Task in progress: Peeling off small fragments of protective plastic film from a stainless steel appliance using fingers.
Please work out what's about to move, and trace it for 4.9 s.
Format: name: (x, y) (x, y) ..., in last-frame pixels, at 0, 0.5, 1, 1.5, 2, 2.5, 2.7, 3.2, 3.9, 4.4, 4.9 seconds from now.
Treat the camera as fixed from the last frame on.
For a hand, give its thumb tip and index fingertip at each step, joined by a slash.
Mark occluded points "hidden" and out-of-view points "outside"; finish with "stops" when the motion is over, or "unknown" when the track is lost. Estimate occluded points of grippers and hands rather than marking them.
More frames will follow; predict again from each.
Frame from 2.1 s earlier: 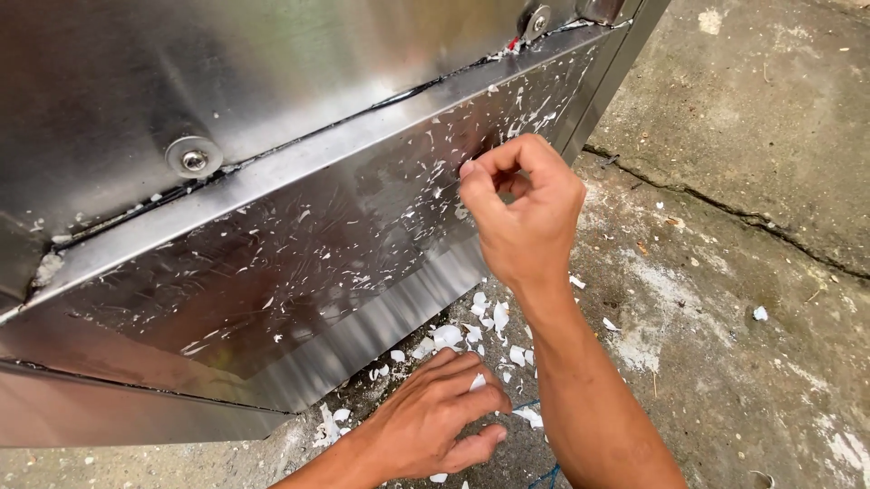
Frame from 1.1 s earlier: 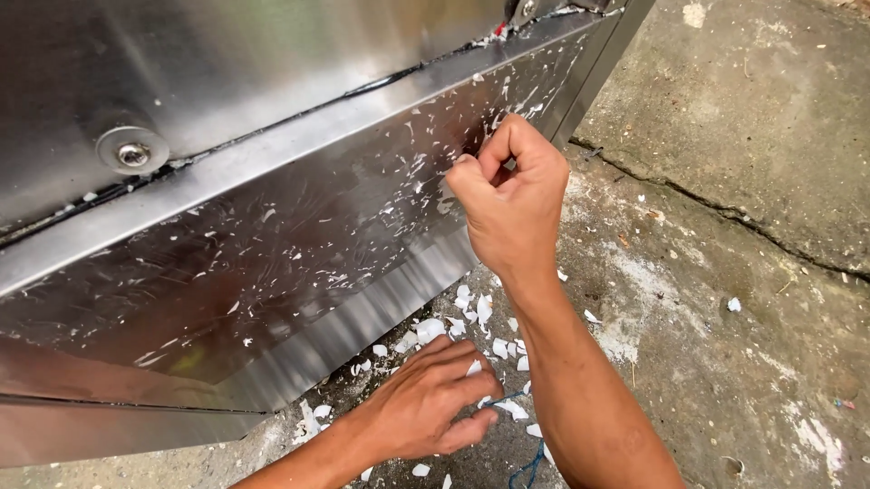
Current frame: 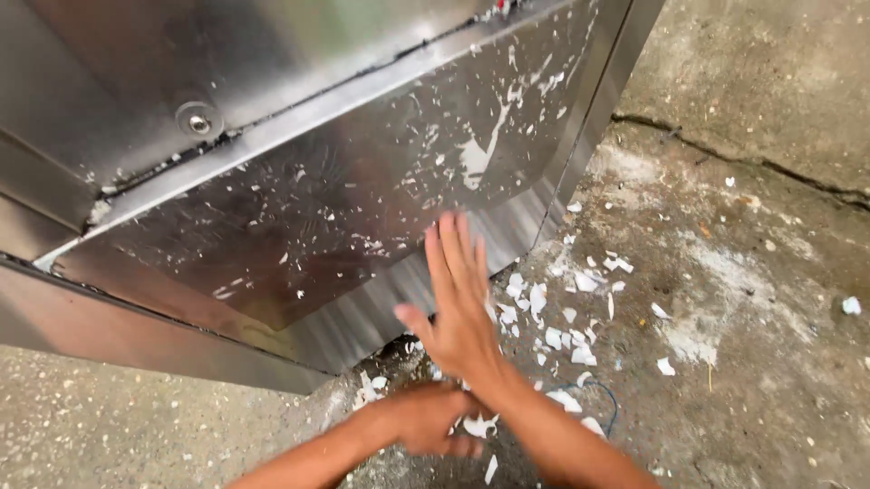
left hand: (469, 452)/(478, 421) (452, 479)/(483, 456) (469, 464)/(486, 447) (541, 430)/(572, 373) (479, 420)/(485, 410) (478, 459)/(505, 428) (480, 448)/(492, 424) (481, 451)/(501, 426) (375, 321)/(372, 317) (332, 297)/(311, 303) (325, 319)/(300, 314)
right hand: (398, 307)/(431, 230) (432, 160)/(445, 167) (543, 231)/(564, 189) (533, 285)/(426, 278) (498, 382)/(490, 360) (282, 253)/(286, 260) (289, 249)/(297, 258) (306, 243)/(308, 254) (517, 214)/(521, 209) (486, 180)/(496, 186) (508, 166)/(524, 174)

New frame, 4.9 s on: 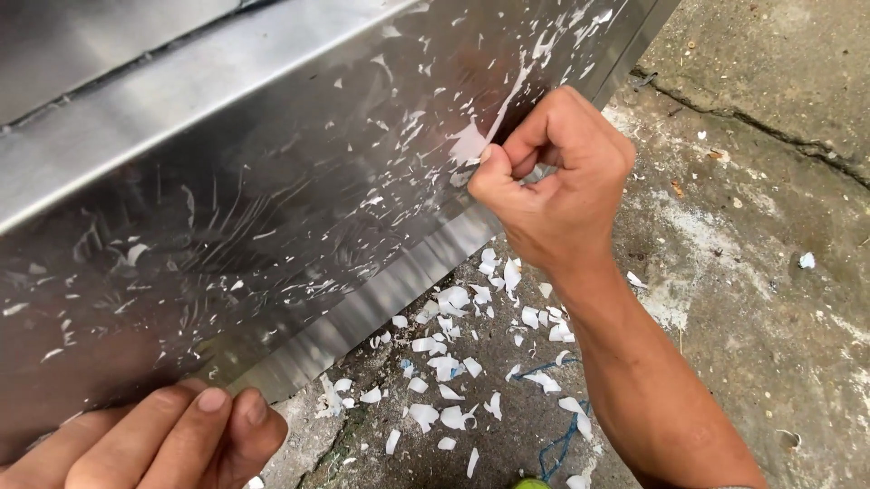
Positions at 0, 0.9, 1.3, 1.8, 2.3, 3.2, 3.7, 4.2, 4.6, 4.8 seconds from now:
small white film strip: hidden (470, 173) (493, 164) hidden hidden hidden hidden hidden hidden hidden
small curled white film scrap: hidden hidden hidden hidden hidden (494, 163) (494, 163) (480, 159) (517, 179) (492, 176)
left hand: (255, 385)/(214, 391) (263, 368)/(222, 375) (253, 367)/(225, 377) (259, 353)/(224, 367) (242, 368)/(209, 384) (257, 361)/(222, 371) (244, 352)/(225, 371) (250, 353)/(228, 371) (247, 348)/(225, 364) (242, 344)/(224, 367)
right hand: (492, 151)/(519, 166) (474, 179)/(483, 187) (506, 176)/(514, 173) (479, 177)/(498, 182) (492, 167)/(513, 174) (513, 197)/(549, 166) (546, 182)/(542, 185) (476, 172)/(488, 175) (510, 186)/(527, 186) (508, 182)/(499, 179)

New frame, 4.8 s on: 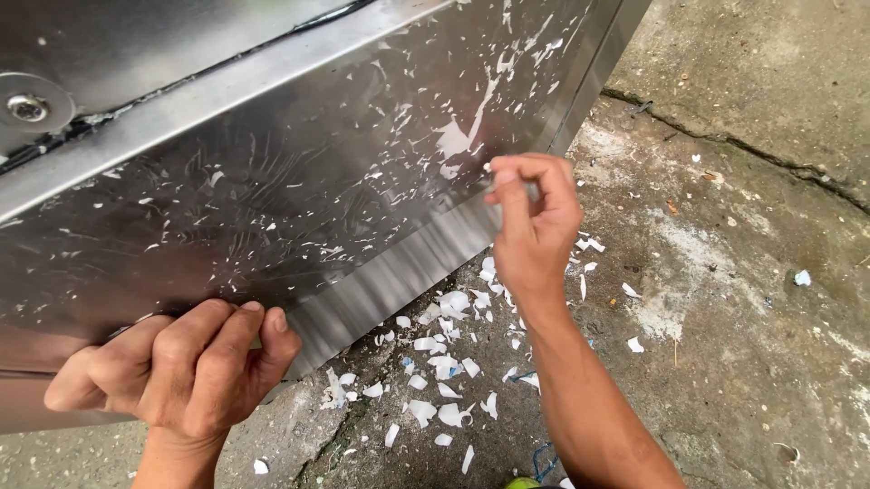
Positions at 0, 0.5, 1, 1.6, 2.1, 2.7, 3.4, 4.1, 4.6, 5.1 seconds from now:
small rounded white film patch: (450, 171) (450, 171) (450, 171) hidden hidden hidden (469, 165) (454, 176) hidden hidden
left hand: (269, 301)/(253, 320) (272, 307)/(256, 324) (277, 305)/(258, 318) (278, 308)/(255, 316) (277, 327)/(251, 332) (291, 317)/(262, 323) (280, 310)/(254, 321) (277, 320)/(250, 330) (294, 329)/(260, 341) (278, 305)/(255, 322)
right hand: (502, 173)/(494, 170) (495, 141)/(508, 136) (455, 188)/(454, 192) (456, 169)/(467, 185) (468, 170)/(481, 185) (461, 169)/(470, 185) (478, 172)/(489, 184) (454, 188)/(472, 175) (458, 183)/(470, 176) (456, 189)/(462, 190)

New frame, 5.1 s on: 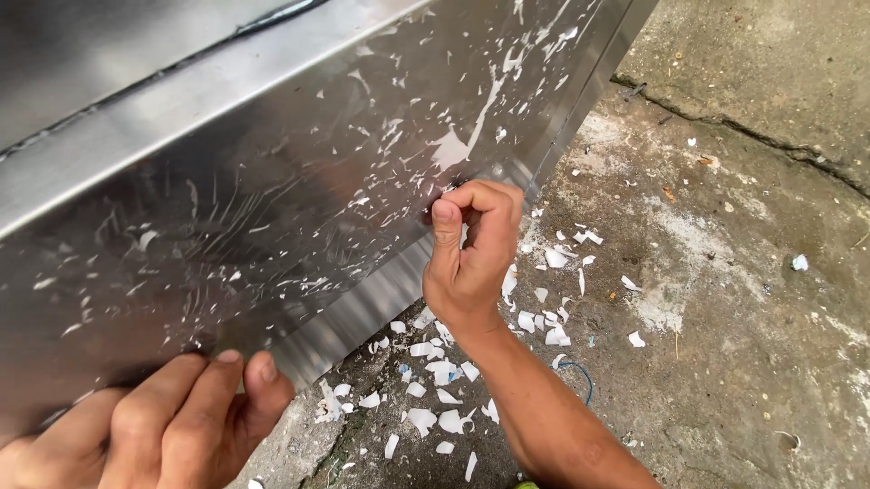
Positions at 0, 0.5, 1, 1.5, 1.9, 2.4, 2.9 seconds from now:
left hand: (244, 336)/(217, 361) (237, 340)/(215, 361) (232, 337)/(208, 355) (246, 336)/(224, 351) (238, 336)/(226, 353) (329, 348)/(306, 361) (380, 240)/(389, 233)
right hand: (441, 200)/(448, 200) (437, 206)/(477, 216) (447, 189)/(488, 196) (482, 180)/(511, 191) (597, 221)/(517, 260) (480, 138)/(486, 140) (496, 263)/(502, 256)

